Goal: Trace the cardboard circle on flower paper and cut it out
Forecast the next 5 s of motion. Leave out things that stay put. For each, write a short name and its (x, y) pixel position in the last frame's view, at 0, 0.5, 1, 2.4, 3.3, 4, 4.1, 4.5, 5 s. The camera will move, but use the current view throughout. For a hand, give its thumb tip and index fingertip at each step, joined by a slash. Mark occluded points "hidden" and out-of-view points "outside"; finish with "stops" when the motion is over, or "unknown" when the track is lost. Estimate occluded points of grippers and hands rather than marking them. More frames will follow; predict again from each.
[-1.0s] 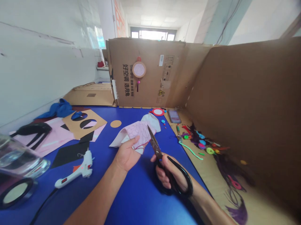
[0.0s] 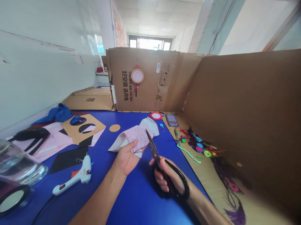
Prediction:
black-handled scissors: (159, 162) (151, 156) (152, 158) (154, 158) stops
pink flower-patterned paper: (137, 137) (131, 133) (132, 134) stops
left hand: (140, 140)/(136, 127) (133, 136)/(129, 124) (134, 137)/(131, 124) (136, 138)/(133, 124) stops
right hand: (160, 158)/(151, 164) (152, 153)/(144, 159) (153, 154)/(145, 160) (155, 155)/(147, 160) (154, 154)/(148, 160) stops

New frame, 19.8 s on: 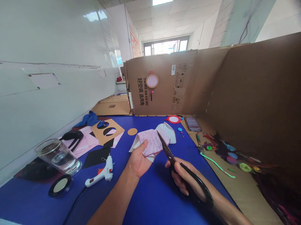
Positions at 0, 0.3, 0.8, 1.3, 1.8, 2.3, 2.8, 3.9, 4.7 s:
left hand: (148, 138)/(148, 129) (149, 139)/(149, 129) (149, 138)/(149, 129) (149, 139)/(149, 129) (149, 139)/(149, 129) (150, 139)/(150, 129) (149, 139)/(150, 130) (157, 145)/(153, 130) (160, 147)/(154, 130)

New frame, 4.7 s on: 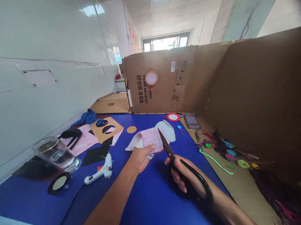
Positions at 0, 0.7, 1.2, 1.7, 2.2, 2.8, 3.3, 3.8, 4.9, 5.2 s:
left hand: (159, 144)/(153, 128) (159, 145)/(154, 127) (159, 145)/(154, 127) (159, 145)/(156, 128) (160, 147)/(158, 130) (159, 147)/(158, 130) (158, 147)/(158, 132) stops

